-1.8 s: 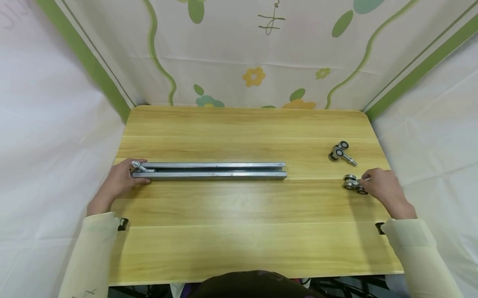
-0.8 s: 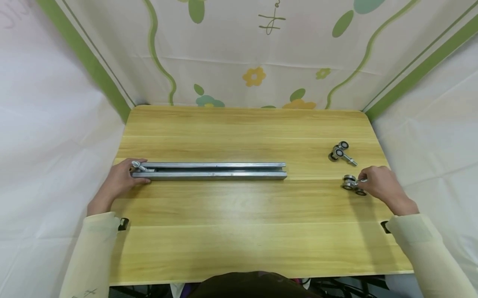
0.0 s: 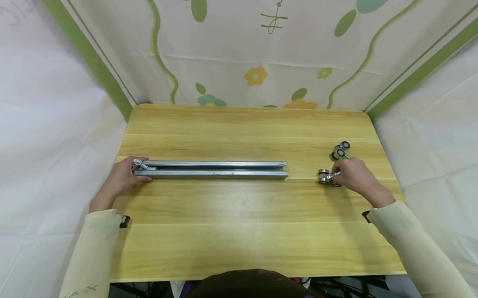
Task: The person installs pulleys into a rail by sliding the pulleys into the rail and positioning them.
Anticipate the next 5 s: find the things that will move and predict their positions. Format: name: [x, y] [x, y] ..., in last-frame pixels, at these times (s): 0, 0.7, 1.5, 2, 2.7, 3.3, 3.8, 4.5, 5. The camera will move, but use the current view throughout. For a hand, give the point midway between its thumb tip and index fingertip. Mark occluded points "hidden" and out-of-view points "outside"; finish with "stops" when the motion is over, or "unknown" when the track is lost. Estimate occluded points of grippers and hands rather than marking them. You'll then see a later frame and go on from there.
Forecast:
metal four-wheel pulley with bolt: [329, 177] [306, 171] [294, 171] [294, 171] [292, 171] [290, 170] [285, 169] [279, 169] [272, 169]
right hand: [336, 175] [312, 169] [298, 169] [297, 168] [295, 168] [291, 169] [287, 168] [279, 168] [273, 169]

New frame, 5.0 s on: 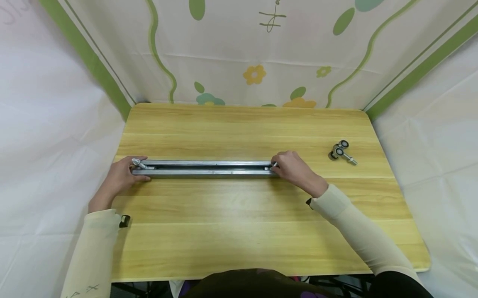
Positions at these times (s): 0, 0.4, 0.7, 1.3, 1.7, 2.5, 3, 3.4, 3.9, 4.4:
metal four-wheel pulley with bolt: [271, 168] [266, 168] [261, 167] [252, 168] [246, 168] [230, 167] [223, 168] [217, 168] [213, 167] [209, 168]
right hand: [272, 168] [266, 168] [261, 168] [252, 169] [246, 169] [230, 169] [222, 170] [217, 170] [213, 170] [209, 169]

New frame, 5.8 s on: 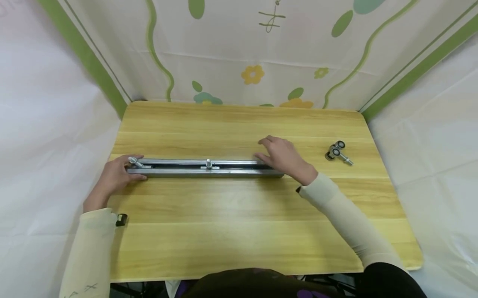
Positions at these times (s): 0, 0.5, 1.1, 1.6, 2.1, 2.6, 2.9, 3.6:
metal four-wheel pulley with bolt: [337, 151] [337, 151] [337, 151] [336, 150] [336, 150] [336, 150] [335, 149] [327, 147]
right hand: [258, 151] [323, 148] [347, 153] [343, 161] [344, 159] [346, 159] [346, 154] [335, 142]

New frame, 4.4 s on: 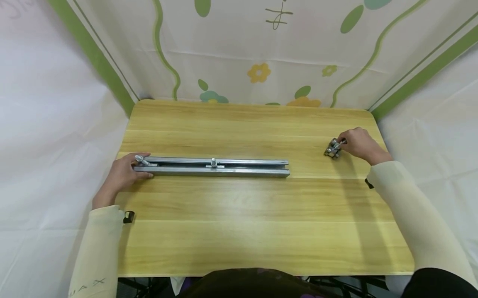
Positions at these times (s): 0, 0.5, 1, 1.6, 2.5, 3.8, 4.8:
metal four-wheel pulley with bolt: [334, 148] [328, 155] [320, 160] [308, 167] [297, 169] [284, 166] [272, 165]
right hand: [341, 144] [335, 152] [326, 158] [315, 165] [304, 168] [287, 166] [273, 165]

